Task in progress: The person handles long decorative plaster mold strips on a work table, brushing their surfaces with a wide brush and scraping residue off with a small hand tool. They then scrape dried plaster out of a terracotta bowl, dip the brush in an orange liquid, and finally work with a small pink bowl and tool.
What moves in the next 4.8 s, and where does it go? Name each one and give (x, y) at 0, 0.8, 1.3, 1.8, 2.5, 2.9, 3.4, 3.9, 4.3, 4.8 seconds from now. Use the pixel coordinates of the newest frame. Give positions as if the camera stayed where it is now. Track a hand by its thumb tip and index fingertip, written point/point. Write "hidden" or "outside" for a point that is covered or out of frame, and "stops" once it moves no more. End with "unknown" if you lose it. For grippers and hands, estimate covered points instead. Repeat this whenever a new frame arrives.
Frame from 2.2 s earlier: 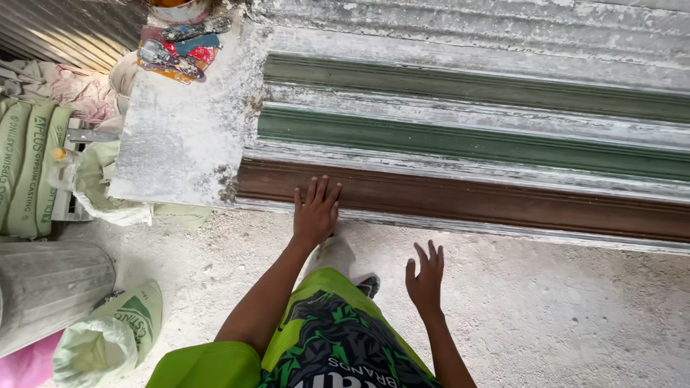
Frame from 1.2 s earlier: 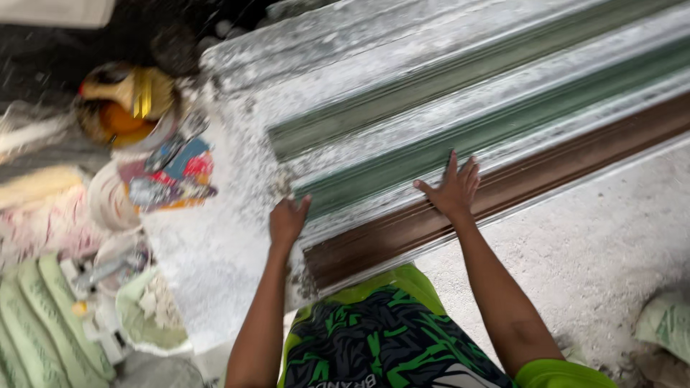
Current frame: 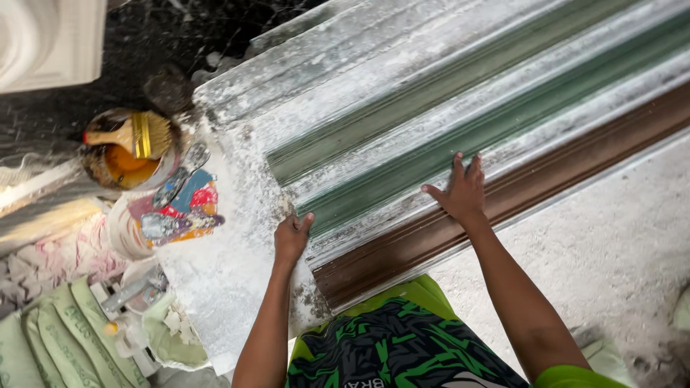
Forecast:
long brown mold strip: (512, 194) (512, 194) (512, 194) (512, 194) (518, 192) (504, 194) (494, 191) (472, 200) (482, 203) (482, 203)
long dark green mold strip: (496, 129) (450, 145) stops
long olive green mold strip: (447, 84) (432, 86) (435, 83) (394, 100) stops
left hand: (312, 212)/(301, 231) (282, 161)/(271, 184) (280, 160)/(271, 181) (295, 245)/(293, 257) (317, 285)/(312, 302) (320, 281)/(320, 289) (325, 276)/(318, 285) (306, 269)/(309, 277) (281, 308)/(296, 302) (282, 261)/(254, 232)
right hand: (420, 187)/(461, 150) (400, 118)/(441, 85) (402, 116)/(437, 82) (473, 162)/(500, 143) (514, 211)/(535, 216) (521, 216)/(534, 215) (512, 198)/(539, 187) (350, 218)/(343, 199) (294, 312)/(277, 297) (274, 199)/(254, 203)

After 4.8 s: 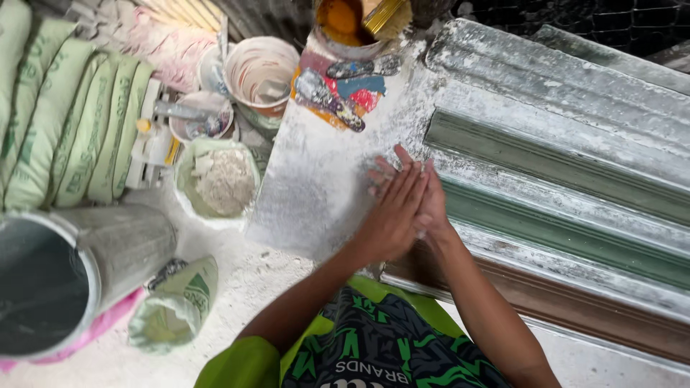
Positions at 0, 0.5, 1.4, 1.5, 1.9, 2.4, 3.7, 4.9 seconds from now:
wide wooden-handled paintbrush: (383, 13) (377, 12) (360, 3) outside outside (352, 19) outside outside
left hand: (425, 215)/(420, 175) outside (364, 18)/(363, 15) outside (348, 1)/outside (330, 13)/(335, 3) outside outside
right hand: (433, 163)/(402, 151) (437, 163)/(459, 147) (443, 181)/(460, 164) (454, 187)/(472, 171) (473, 210)/(490, 195) (493, 260)/(500, 250) outside outside

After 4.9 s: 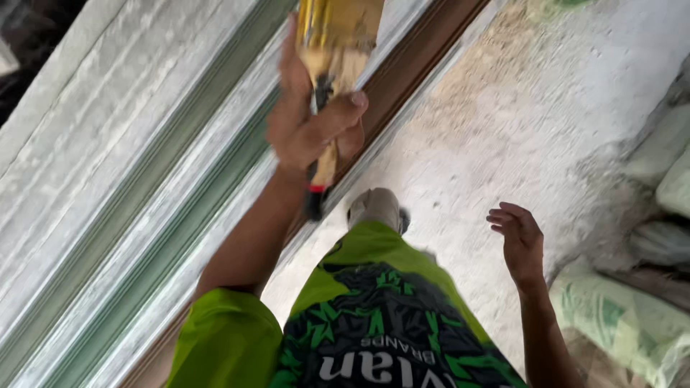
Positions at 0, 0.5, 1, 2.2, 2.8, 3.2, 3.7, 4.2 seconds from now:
wide wooden-handled paintbrush: (332, 81) outside outside outside (67, 245) (22, 332) outside outside
left hand: (368, 99)/(364, 95) outside outside outside (125, 246)/(114, 249) (55, 350)/(49, 348) outside outside
right hand: (505, 222)/(500, 211) (542, 119)/(536, 110) (561, 65)/(553, 61) (491, 46)/(482, 41) (378, 218)/(374, 208) (333, 309)/(330, 296) outside outside

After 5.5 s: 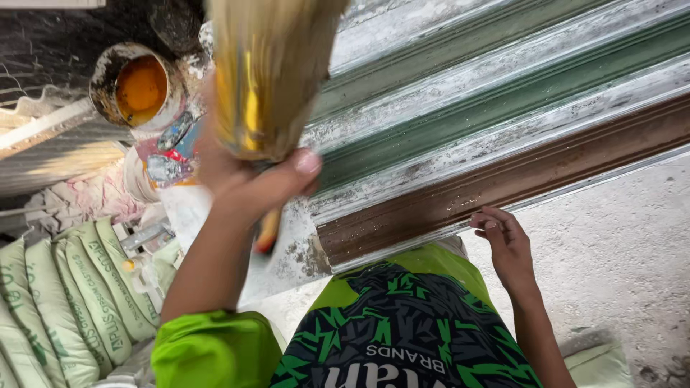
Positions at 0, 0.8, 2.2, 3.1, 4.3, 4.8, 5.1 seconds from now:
wide wooden-handled paintbrush: (270, 108) outside outside outside outside outside outside
left hand: (310, 129)/(274, 68) outside outside outside outside outside outside
right hand: (489, 223)/(482, 211) (663, 194)/(651, 181) outside outside outside outside outside

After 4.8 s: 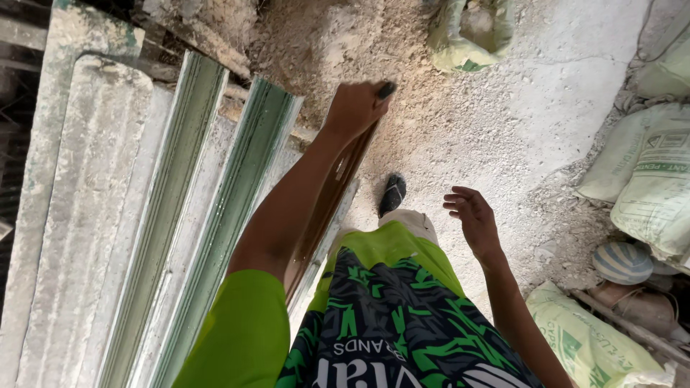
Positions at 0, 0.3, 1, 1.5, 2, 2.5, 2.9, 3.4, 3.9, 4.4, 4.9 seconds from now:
wide wooden-handled paintbrush: (382, 92) (332, 189) (280, 323) outside outside outside outside outside outside outside outside
left hand: (396, 94)/(388, 92) (343, 194)/(345, 181) (284, 331)/(288, 318) outside outside outside outside outside outside outside outside
right hand: (459, 200)/(452, 190) (450, 206)/(444, 195) (337, 332)/(334, 318) outside outside outside outside outside outside outside outside

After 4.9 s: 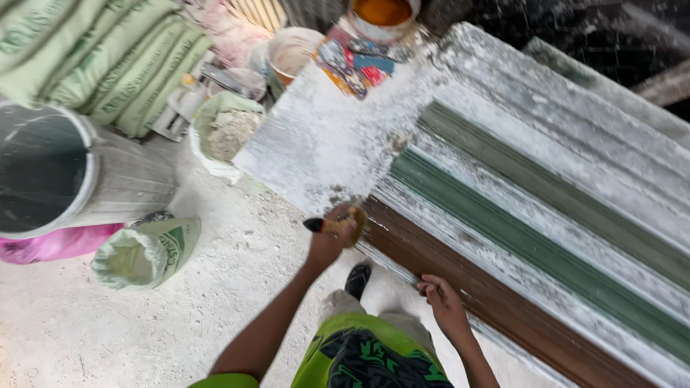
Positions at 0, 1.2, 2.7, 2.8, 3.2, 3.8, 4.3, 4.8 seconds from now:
wide wooden-handled paintbrush: (341, 225) (574, 342) outside outside outside outside outside outside
left hand: (354, 223)/(347, 205) (583, 363)/(582, 350) outside outside outside outside outside outside
right hand: (430, 286)/(423, 279) outside outside outside outside outside outside outside

